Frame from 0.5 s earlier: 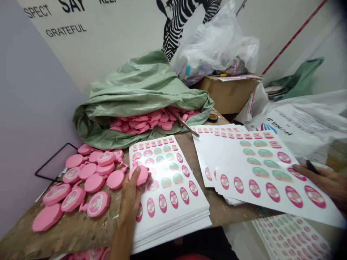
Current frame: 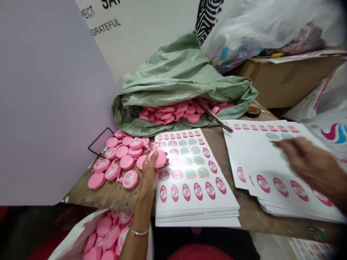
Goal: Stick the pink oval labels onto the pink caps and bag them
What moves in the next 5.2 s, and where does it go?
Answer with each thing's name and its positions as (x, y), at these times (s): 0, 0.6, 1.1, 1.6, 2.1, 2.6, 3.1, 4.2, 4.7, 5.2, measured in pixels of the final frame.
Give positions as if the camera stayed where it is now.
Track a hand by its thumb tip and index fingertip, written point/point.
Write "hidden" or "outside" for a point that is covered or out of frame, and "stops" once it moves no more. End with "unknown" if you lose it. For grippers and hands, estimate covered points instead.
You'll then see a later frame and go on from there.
small black blade tool: (275, 144) (188, 170) (188, 171) (190, 157) (189, 158) (188, 158) (188, 158) hidden (184, 171) (165, 165)
pink plastic cap: (158, 159) (170, 161) (170, 161) (172, 162) (176, 163) (175, 163) (175, 163) (123, 153) (135, 145) (135, 145)
pink plastic cap: hidden hidden hidden hidden hidden hidden hidden hidden (173, 159) (150, 155)
pink oval label: (164, 175) (164, 175) (168, 176) (163, 165) (166, 166) (167, 166) (169, 165) hidden (135, 143) (135, 143)
left hand: (158, 151)/(157, 149) (168, 155)/(171, 156) (169, 156)/(170, 157) (161, 152)/(170, 152) (163, 153)/(177, 152) (163, 153)/(178, 153) (162, 152)/(177, 152) (130, 150)/(122, 143) (165, 148)/(176, 149) (146, 147)/(152, 144)
right hand: (274, 148)/(272, 148) (185, 168)/(187, 170) (182, 170)/(186, 171) (184, 158)/(183, 155) (182, 159)/(179, 157) (182, 160)/(179, 157) (182, 160)/(179, 157) (192, 121)/(193, 118) (189, 163)/(176, 159) (155, 168)/(155, 162)

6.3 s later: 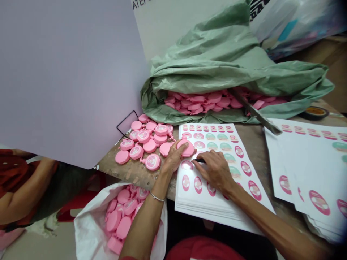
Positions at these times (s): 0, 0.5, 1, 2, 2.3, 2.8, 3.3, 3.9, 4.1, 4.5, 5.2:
small black blade tool: (200, 160) (210, 156) (213, 148) (215, 151) (214, 151) (217, 143) (211, 112) (205, 152) (223, 152) (213, 151) (219, 150)
pink plastic cap: (185, 148) (185, 147) (196, 153) (197, 155) (197, 154) (200, 153) (163, 146) (147, 145) stops
pink plastic cap: hidden hidden hidden hidden hidden hidden hidden (193, 139) (192, 149) (191, 158) (191, 158)
pink oval label: (187, 165) (194, 159) (198, 153) (198, 154) (198, 154) (201, 152) (164, 145) hidden hidden hidden hidden
left hand: (190, 142)/(187, 141) (190, 143)/(188, 141) (186, 139)/(200, 142) (184, 140)/(202, 143) (184, 139)/(201, 142) (207, 155)/(204, 147) (163, 138)/(163, 139) (185, 131)/(196, 135) (193, 140)/(194, 139) (196, 150)/(195, 149) (194, 150)/(195, 150)
right hand: (195, 161)/(197, 161) (198, 156)/(202, 157) (204, 150)/(202, 146) (205, 151)/(203, 148) (206, 151)/(204, 148) (214, 144)/(215, 134) (204, 117)/(206, 111) (208, 144)/(195, 141) (220, 151)/(216, 139) (211, 150)/(210, 152) (208, 147)/(214, 150)

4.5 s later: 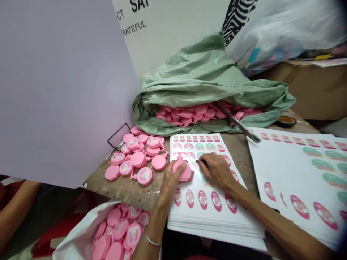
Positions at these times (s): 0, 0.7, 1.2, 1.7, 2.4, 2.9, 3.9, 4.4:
small black blade tool: (202, 162) (207, 160) (205, 164) (204, 165) (200, 159) (192, 124) (188, 161) (188, 161)
pink plastic cap: (182, 170) (182, 170) (186, 171) (186, 170) (185, 170) (139, 151) (142, 143) (142, 143)
pink oval label: (191, 165) (193, 163) (187, 170) (186, 170) (185, 169) hidden hidden hidden
left hand: (185, 162)/(185, 161) (184, 162)/(185, 162) (174, 156)/(187, 158) (172, 155)/(187, 157) (193, 170)/(190, 163) (146, 146)/(141, 144) (179, 145)/(179, 145) (180, 144)/(179, 145)
right hand: (200, 161)/(200, 163) (197, 158)/(203, 161) (194, 165)/(190, 163) (194, 165)/(190, 163) (191, 164)/(195, 155) (192, 127)/(190, 124) (187, 160)/(187, 163) (184, 163)/(186, 163)

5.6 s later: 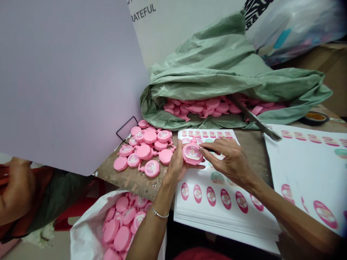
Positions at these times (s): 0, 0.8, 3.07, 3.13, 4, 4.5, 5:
small black blade tool: (209, 148) (210, 148) (237, 137) (238, 141) (205, 175) (286, 190) (238, 165)
pink plastic cap: (192, 153) (193, 153) (154, 156) stops
pink plastic cap: hidden hidden (216, 138) (216, 143) (193, 163) (193, 168) (181, 157)
flat pink scrap piece: hidden hidden (210, 151) (210, 156) (195, 176) (256, 180) hidden
left hand: (182, 139)/(197, 142) (186, 141)/(198, 142) (178, 192)/(189, 187) (186, 165)/(190, 162) (189, 151)/(190, 152) (190, 155)/(198, 160) (183, 149)/(181, 147)
right hand: (202, 150)/(200, 146) (203, 149)/(201, 147) (225, 138)/(224, 144) (224, 143)/(224, 148) (201, 178)/(199, 165) (254, 184)/(253, 187) unknown

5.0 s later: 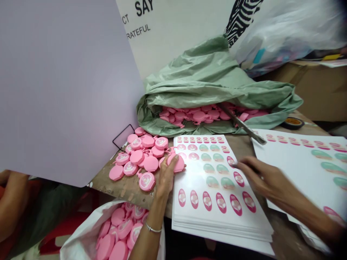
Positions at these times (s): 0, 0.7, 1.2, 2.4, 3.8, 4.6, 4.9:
small black blade tool: (229, 168) (203, 155) (212, 148) (207, 157) (209, 147) (191, 153) (191, 152)
pink plastic cap: (176, 162) (184, 160) (183, 159) (189, 161) (165, 148) stops
pink plastic cap: hidden hidden hidden hidden (190, 160) (177, 161) (177, 162)
pink oval label: (194, 156) (194, 156) (194, 148) (189, 160) hidden hidden hidden
left hand: (179, 155)/(177, 153) (189, 152)/(188, 153) (185, 150)/(186, 152) (176, 148)/(191, 151) (199, 164)/(195, 147) (179, 154)/(179, 154) (180, 155)/(179, 153)

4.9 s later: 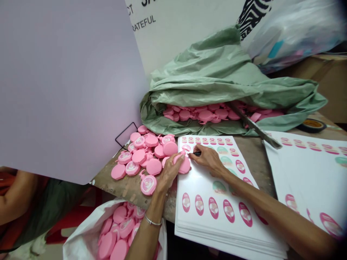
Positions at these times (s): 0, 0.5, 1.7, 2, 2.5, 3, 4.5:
small black blade tool: (196, 153) (215, 143) (210, 161) (209, 161) (209, 161) (218, 147) (211, 174)
pink plastic cap: (182, 164) hidden (189, 164) (188, 164) (189, 164) (187, 175) hidden
pink oval label: (186, 155) (197, 145) (189, 164) (188, 164) (188, 165) (186, 176) hidden
white sack of pink caps: (114, 231) (114, 231) (114, 231) (114, 231) (114, 231) (114, 231) outside
right hand: (191, 153)/(194, 153) (200, 141)/(207, 147) (196, 158)/(194, 157) (195, 158)/(194, 157) (195, 158)/(194, 156) (205, 151)/(210, 141) outside/(85, 252)

